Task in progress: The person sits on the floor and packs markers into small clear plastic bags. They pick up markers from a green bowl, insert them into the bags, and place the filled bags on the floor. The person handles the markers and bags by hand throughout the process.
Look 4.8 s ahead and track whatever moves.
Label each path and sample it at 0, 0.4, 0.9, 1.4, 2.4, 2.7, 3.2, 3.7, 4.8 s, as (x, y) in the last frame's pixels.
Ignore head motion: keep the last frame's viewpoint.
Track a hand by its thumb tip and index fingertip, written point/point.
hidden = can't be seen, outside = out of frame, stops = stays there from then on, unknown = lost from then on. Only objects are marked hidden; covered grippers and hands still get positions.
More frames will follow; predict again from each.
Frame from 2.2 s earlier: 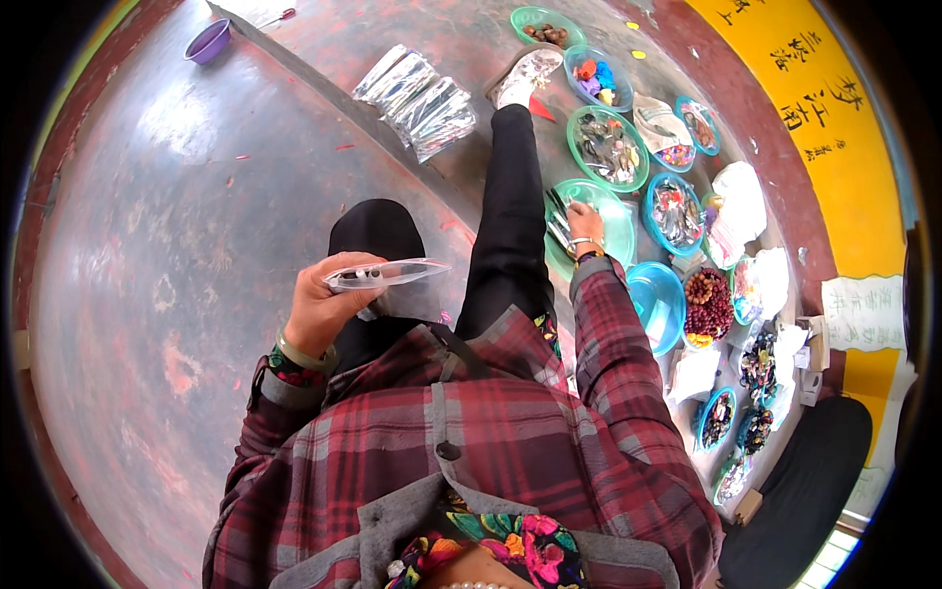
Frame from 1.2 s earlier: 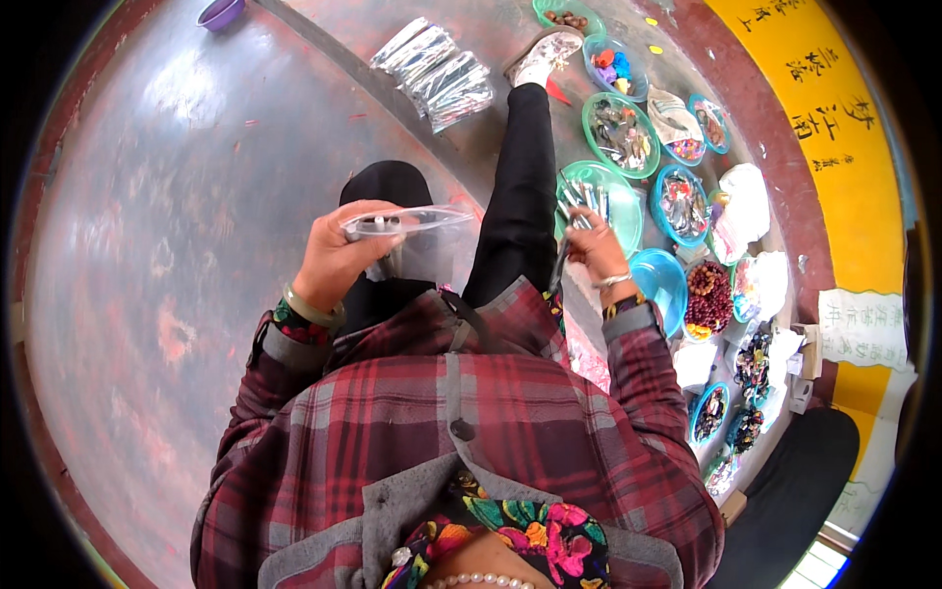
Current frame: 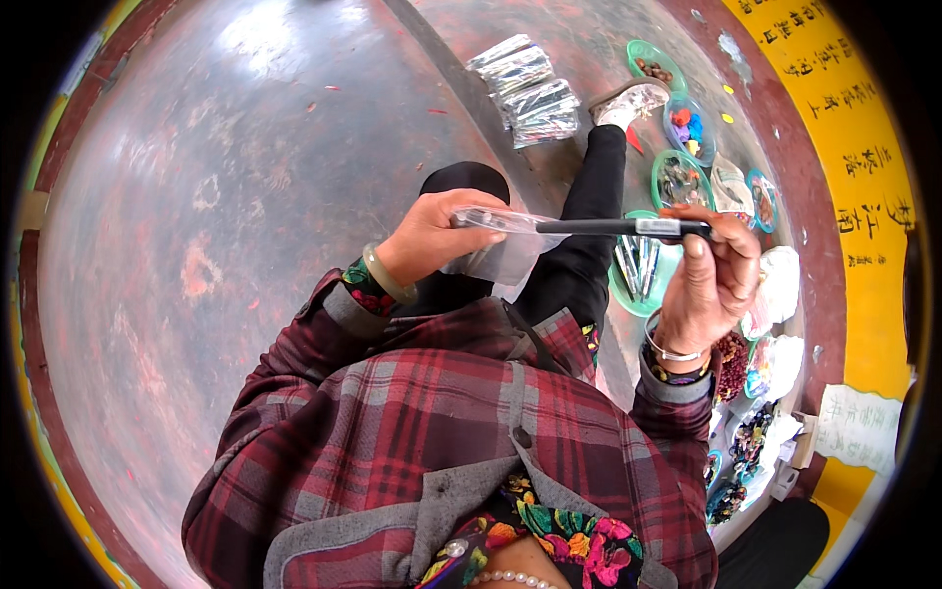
clear plastic zip bag: (503, 244) (509, 245) (495, 245) (486, 243) (483, 287) (498, 289) (545, 247) (561, 203) (602, 237)
black marker with white label: (621, 227) (583, 214) (514, 230) (490, 247) (516, 286) (526, 301) (559, 255) hidden hidden
left hand: (494, 236)/(508, 214) (498, 236)/(511, 218) (494, 225)/(507, 215) (479, 215)/(493, 210) (441, 223)/(476, 220) (439, 209)/(485, 207) (481, 134)/(533, 138) (480, 142)/(546, 146) (601, 223)/(612, 209)
right hand: (692, 242)/(718, 221) (628, 213)/(641, 185) (535, 220)/(543, 194) (523, 235)/(528, 195) (532, 268)/(531, 260) (553, 269)/(558, 272) (599, 220)/(599, 226) (596, 165)/(590, 174) (642, 256)/(644, 249)

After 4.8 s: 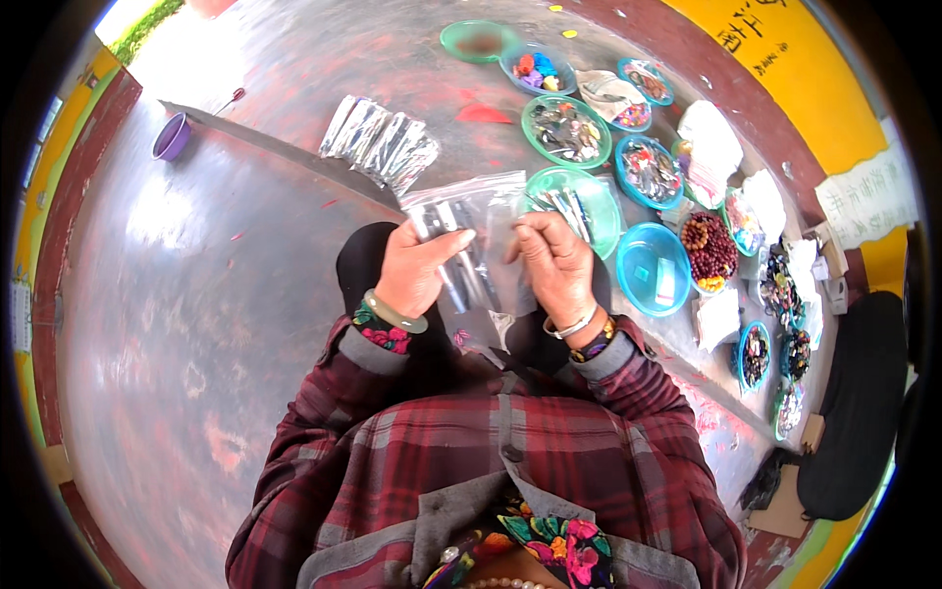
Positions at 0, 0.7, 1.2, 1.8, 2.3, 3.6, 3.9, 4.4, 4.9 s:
clear plastic zip bag: (471, 244) (460, 228) (482, 236) (490, 224) (492, 227) (529, 245) (519, 242) (504, 243) (507, 235)
slim black pen: hidden (546, 212) (533, 199) (586, 236) (540, 318) (565, 205) (536, 211) hidden hidden
left hand: (462, 235)/(466, 215) (444, 232)/(454, 214) (470, 239)/(480, 217) (480, 222)/(490, 205) (482, 223)/(490, 206) (514, 253)/(521, 227) (511, 242)/(518, 217) (507, 237)/(514, 212) (497, 223)/(504, 204)
right hand: (517, 234)/(516, 227) (575, 236)/(576, 233) (533, 195)/(533, 194) (603, 215)/(606, 200) (571, 357)/(549, 349) (579, 203)/(586, 165) (547, 208)/(550, 179) (534, 215)/(526, 196) (538, 223)/(540, 219)

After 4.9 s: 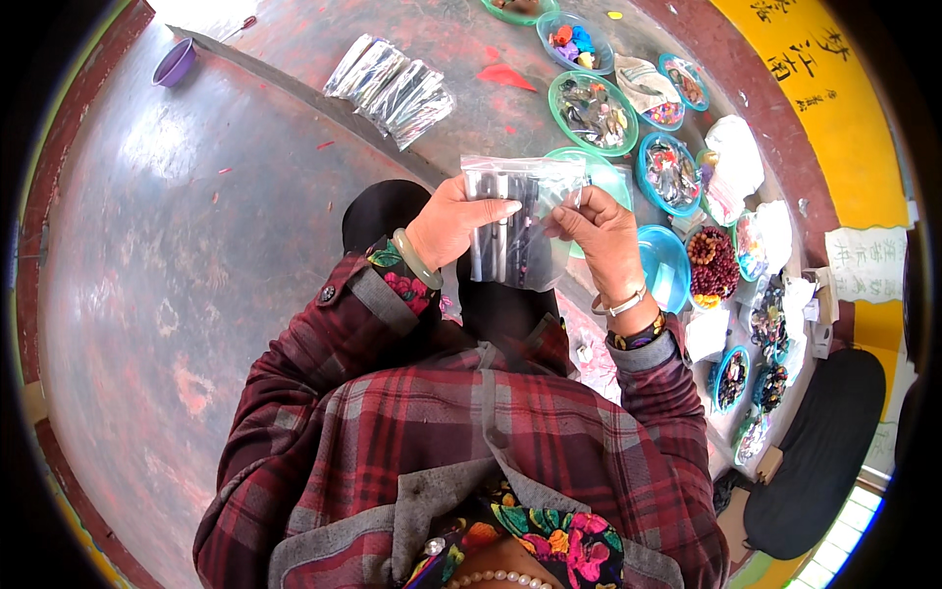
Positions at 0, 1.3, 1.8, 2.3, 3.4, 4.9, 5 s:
clear plastic zip bag: (520, 221) (504, 220) (508, 220) (519, 230) (528, 241) stops
white and red pen: hidden (587, 202) (589, 197) (638, 202) (620, 183) hidden hidden
left hand: (510, 206)/(522, 185) (496, 210)/(509, 190) (504, 210)/(516, 190) (519, 220)/(532, 197) (524, 235)/(535, 209) (513, 213)/(526, 195) (511, 215)/(527, 200)
right hand: (556, 214)/(559, 210) (591, 221)/(593, 221) (581, 219)/(581, 215) (633, 202)/(632, 192) (625, 186)/(630, 169) (575, 217)/(577, 200) (586, 215)/(586, 200)

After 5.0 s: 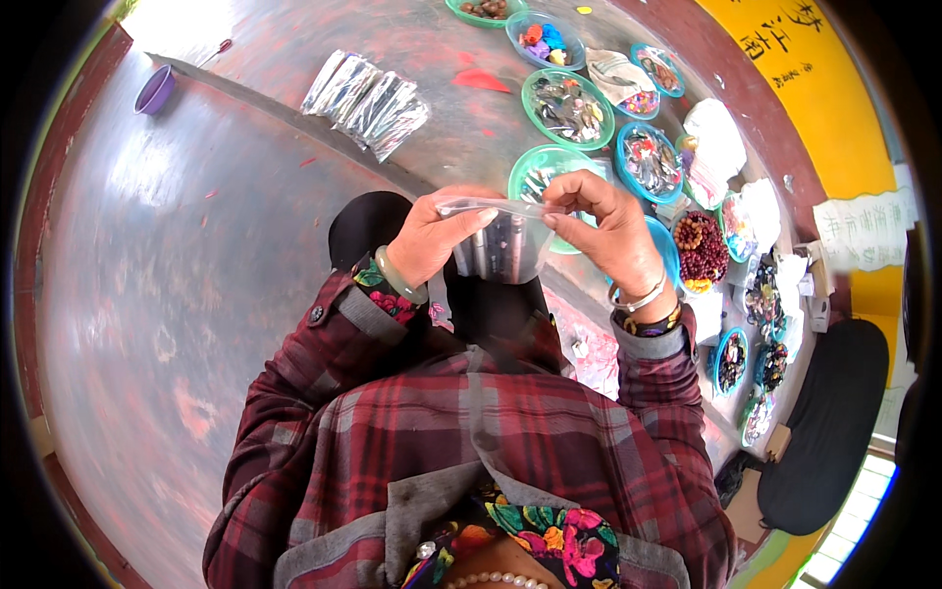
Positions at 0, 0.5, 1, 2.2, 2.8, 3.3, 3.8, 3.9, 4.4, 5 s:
clear plastic zip bag: (497, 239) (516, 234) (510, 218) (536, 232) (539, 237) (535, 237) (530, 234) (529, 234) (511, 230) (509, 229)
black pen: hidden hidden (542, 218) (644, 208) (610, 208) (621, 207) (557, 224) hidden hidden hidden
left hand: (485, 216)/(500, 200) (498, 212)/(507, 199) (484, 195)/(493, 179) (523, 236)/(534, 205) (531, 244)/(541, 211) (528, 240)/(540, 213) (523, 232)/(534, 209) (521, 229)/(532, 207) (496, 224)/(506, 203) (488, 227)/(500, 207)
right hand: (559, 210)/(557, 194) (574, 220)/(574, 217) (558, 234)/(560, 231) (711, 214)/(704, 191) (652, 202)/(645, 182) (645, 196)/(644, 187) (588, 211)/(584, 198) (596, 198)/(591, 185) (583, 206)/(581, 206) (550, 224)/(550, 225)

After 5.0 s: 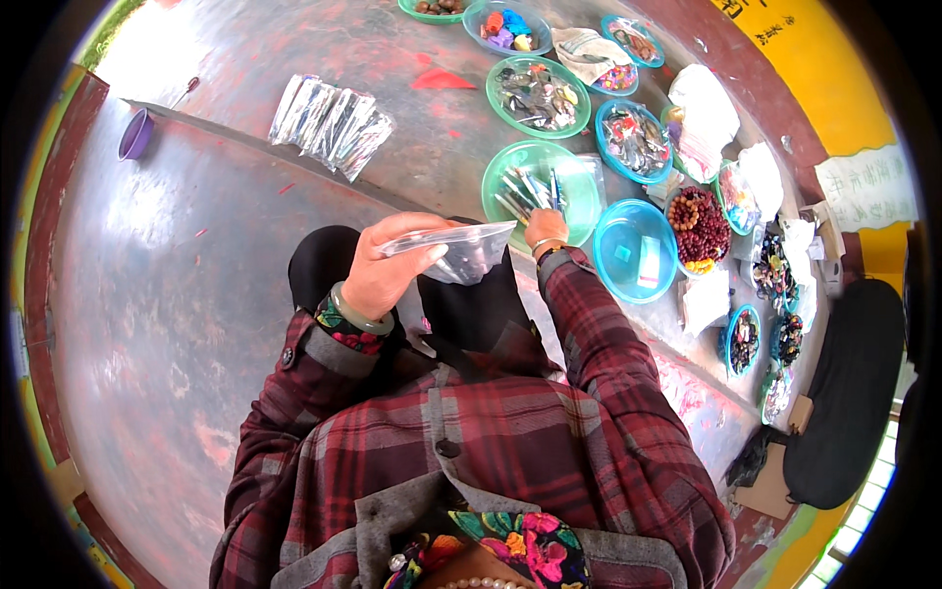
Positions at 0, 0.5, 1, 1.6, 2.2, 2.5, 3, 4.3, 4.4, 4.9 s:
clear plastic zip bag: (459, 250) (467, 252) (488, 261) (492, 261) (485, 261) (485, 260) (483, 259) (471, 248) stops
white and yellow pen: (523, 196) (581, 188) (596, 245) (560, 246) (574, 232) (549, 241) hidden hidden hidden hidden
left hand: (436, 252)/(447, 227) (452, 261)/(462, 226) (483, 275)/(498, 243) (485, 276)/(498, 242) (480, 271)/(491, 241) (478, 272)/(489, 239) (474, 269)/(483, 235) (455, 246)/(468, 218) (451, 246)/(466, 219) (442, 250)/(459, 226)
right hand: (535, 220)/(536, 221) (616, 203)/(617, 200) (690, 245)/(658, 215) (601, 233)/(585, 218) (608, 210)/(602, 195) (569, 225)/(571, 202) (536, 241)/(532, 212) (559, 214)/(548, 211) (597, 186)/(584, 184) (560, 219)/(565, 216)

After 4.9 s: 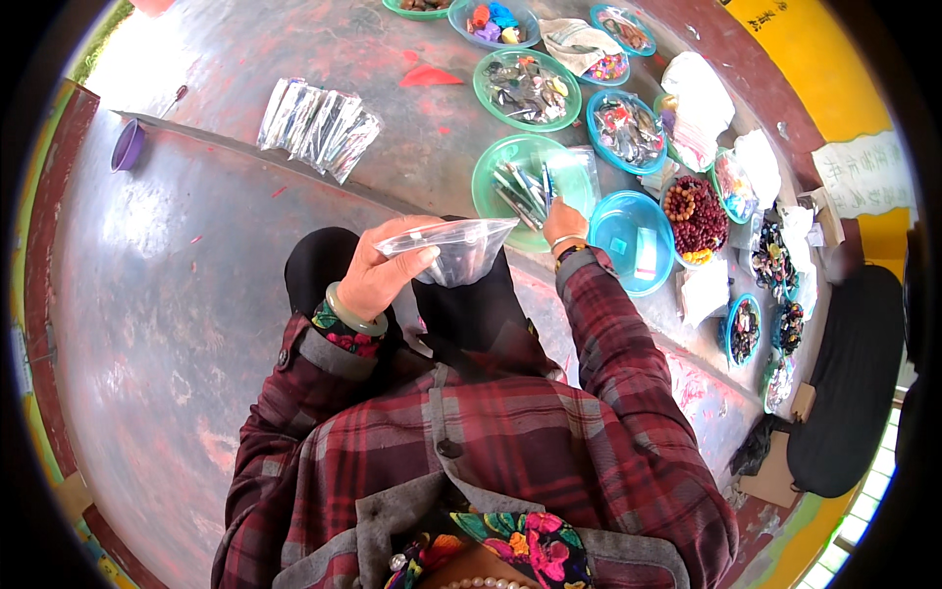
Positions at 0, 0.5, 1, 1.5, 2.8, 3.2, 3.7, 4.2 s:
clear plastic zip bag: (456, 249) (457, 253) (458, 256) (462, 258) (470, 263) (468, 263) (468, 262) (460, 258)
clear pen with blue cap: (546, 186) (555, 189) (569, 184) (630, 202) (530, 228) (496, 240) hidden hidden
left hand: (428, 253)/(445, 227) (431, 257)/(448, 232) (437, 258)/(454, 229) (447, 267)/(458, 231) (458, 276)/(470, 238) (457, 275)/(470, 237) (454, 274)/(465, 234) (449, 275)/(459, 231)
right hand: (553, 212)/(559, 209) (556, 214)/(558, 213) (595, 224)/(587, 218) (722, 218)/(708, 191) (555, 211)/(542, 172) (514, 224)/(504, 207) (545, 189)/(541, 177) (564, 206)/(566, 204)

